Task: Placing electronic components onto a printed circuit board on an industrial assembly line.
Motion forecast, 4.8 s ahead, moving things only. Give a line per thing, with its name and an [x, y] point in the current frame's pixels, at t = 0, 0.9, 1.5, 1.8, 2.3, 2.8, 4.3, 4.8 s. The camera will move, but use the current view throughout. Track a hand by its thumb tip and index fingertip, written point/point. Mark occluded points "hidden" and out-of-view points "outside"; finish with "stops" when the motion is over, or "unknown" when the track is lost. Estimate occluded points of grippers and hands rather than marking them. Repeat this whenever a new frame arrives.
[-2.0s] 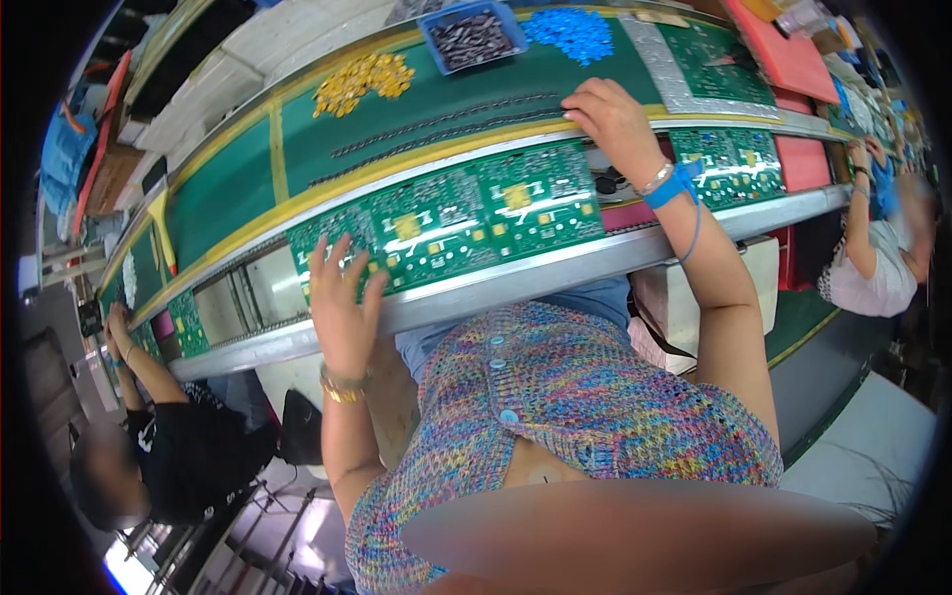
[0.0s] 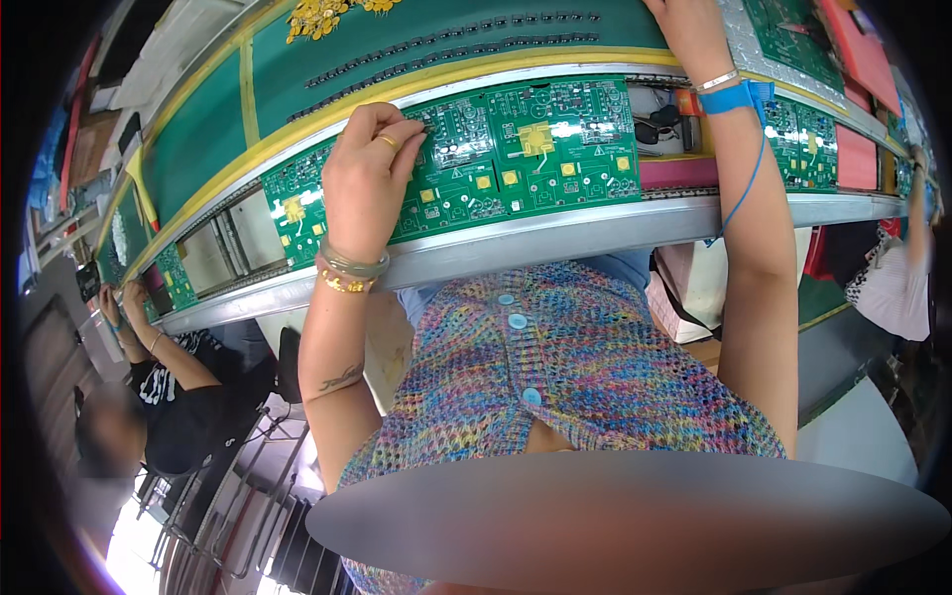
small blue disc capacitor: hidden hidden [600, 34] [558, 86] [570, 92] [556, 92] [570, 91] [570, 91]
small yellow disc capacitor: hidden hidden hidden [332, 24] [335, 47] [408, 146] [493, 213] [492, 214]
left hand: [421, 142]/[418, 129] [416, 150]/[419, 132] [390, 122]/[389, 107] [327, 31]/[313, 32] [328, 58]/[329, 46] [402, 155]/[398, 148] [493, 220]/[484, 223] [487, 218]/[478, 221]
right hand: outside outside [616, 40]/[613, 33] [573, 89]/[586, 90] [584, 94]/[596, 97] [575, 93]/[587, 101] outside outside

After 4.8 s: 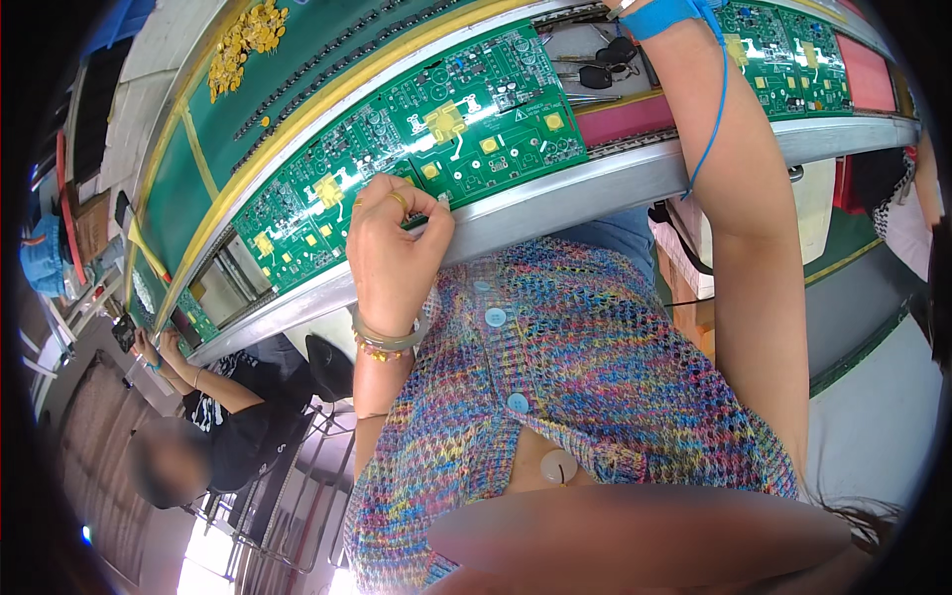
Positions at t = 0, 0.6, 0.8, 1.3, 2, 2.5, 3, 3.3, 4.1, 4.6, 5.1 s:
small blue disc capacitor: hidden hidden hidden [341, 128] [326, 145] stops
small yellow disc capacitor: [265, 122] [265, 122] [272, 120] [273, 108] [306, 253] [315, 248] [341, 250] [356, 249] stops
left hand: [438, 209]/[430, 214] [269, 140]/[264, 133] [267, 122]/[265, 115] [267, 115]/[262, 106] [310, 259]/[298, 253] [316, 257]/[309, 251] [345, 263]/[334, 261] [360, 258]/[351, 260] [359, 254]/[352, 260] stops
right hand: outside outside outside [408, 97]/[421, 79] [377, 120]/[401, 117] [372, 115]/[396, 107] outside outside outside outside [479, 7]/outside

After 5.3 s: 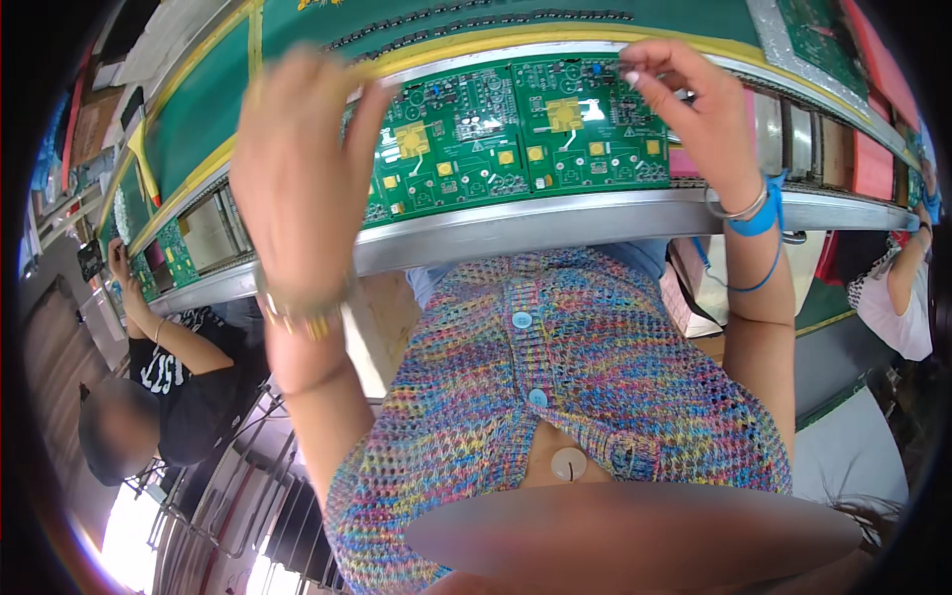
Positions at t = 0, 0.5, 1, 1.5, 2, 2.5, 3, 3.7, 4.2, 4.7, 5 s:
black cylindrical capacitor: [623, 68] [663, 136] [639, 166] [633, 162] [642, 168] stops
black cylindrical capacitor: hidden hidden hidden hidden [503, 64] [476, 189] [487, 182] [484, 186] hidden hidden hidden
black cylindrical capacitor: hidden hidden hidden hidden hidden hidden hidden hidden hidden [638, 118] [643, 161]
left hand: [385, 91]/[364, 84] outside outside outside [488, 83]/[490, 62] [470, 201]/[470, 182] [478, 194]/[481, 176] [474, 196]/[476, 180] [474, 145]/[486, 126] outside [497, 0]/outside
right hand: [635, 79]/[622, 54] [668, 148]/[672, 127] [653, 176]/[652, 165] [656, 186]/[646, 164] outside outside outside outside [607, 15]/[609, 1] [662, 138]/[660, 114] [662, 171]/[661, 156]

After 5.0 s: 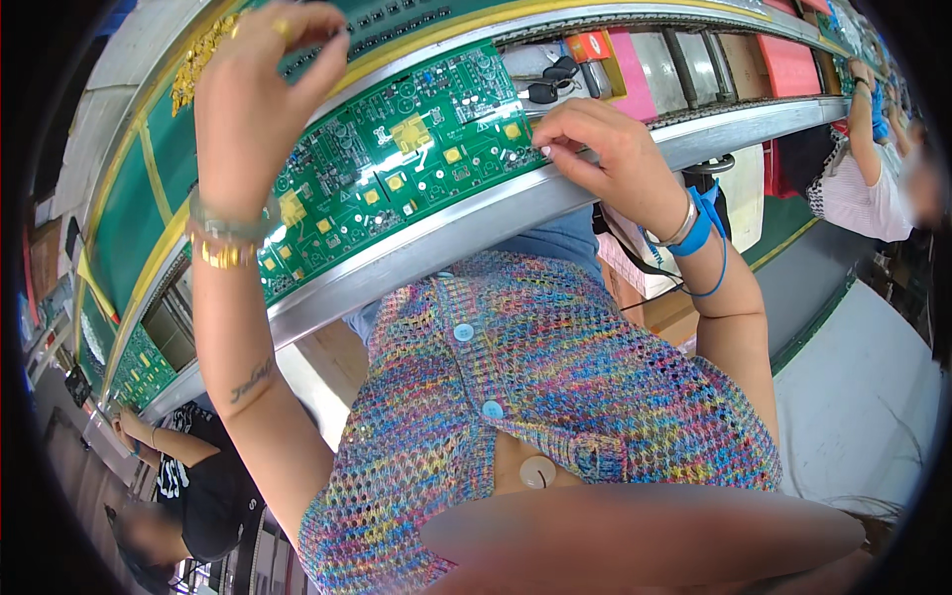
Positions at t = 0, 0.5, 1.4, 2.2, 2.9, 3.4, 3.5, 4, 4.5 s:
green circuit board: [224, 273] [224, 273] [224, 273] [224, 273] [238, 262] [361, 182] [353, 178] stops
green circuit board: [315, 196] [315, 196] [315, 196] [315, 196] [327, 196] [508, 108] [497, 111] stops
green circuit board: [442, 128] [442, 128] [442, 128] [442, 128] [464, 124] [635, 78] [643, 72] stops
green circuit board: hidden hidden [152, 362] [147, 361] [183, 316] [231, 267] [228, 258] stops
small blue disc capacitor: hidden hidden hidden hidden outside [487, 14] [487, 36] [494, 63] [539, 9]
black cylindrical capacitor: [537, 146] [526, 150] [519, 156] [519, 156] hidden hidden hidden hidden hidden
black cylindrical capacitor: [342, 30] [357, 221] [375, 226] [385, 222] hidden hidden hidden hidden hidden
left hand: [329, 46]/[329, 28] [350, 232]/[349, 214] [366, 243]/[365, 222] [173, 370]/[160, 356] [258, 314]/[211, 299] [289, 249]/[262, 223] [224, 212]/[211, 202] [197, 183]/[189, 173] [205, 202]/[198, 195]
right hand: [552, 151]/[544, 136] [537, 155]/[533, 142] [490, 244]/[487, 230] outside outside [495, 13]/[498, 5] [495, 39]/[495, 35] [499, 68]/[505, 62] [547, 18]/[545, 17]

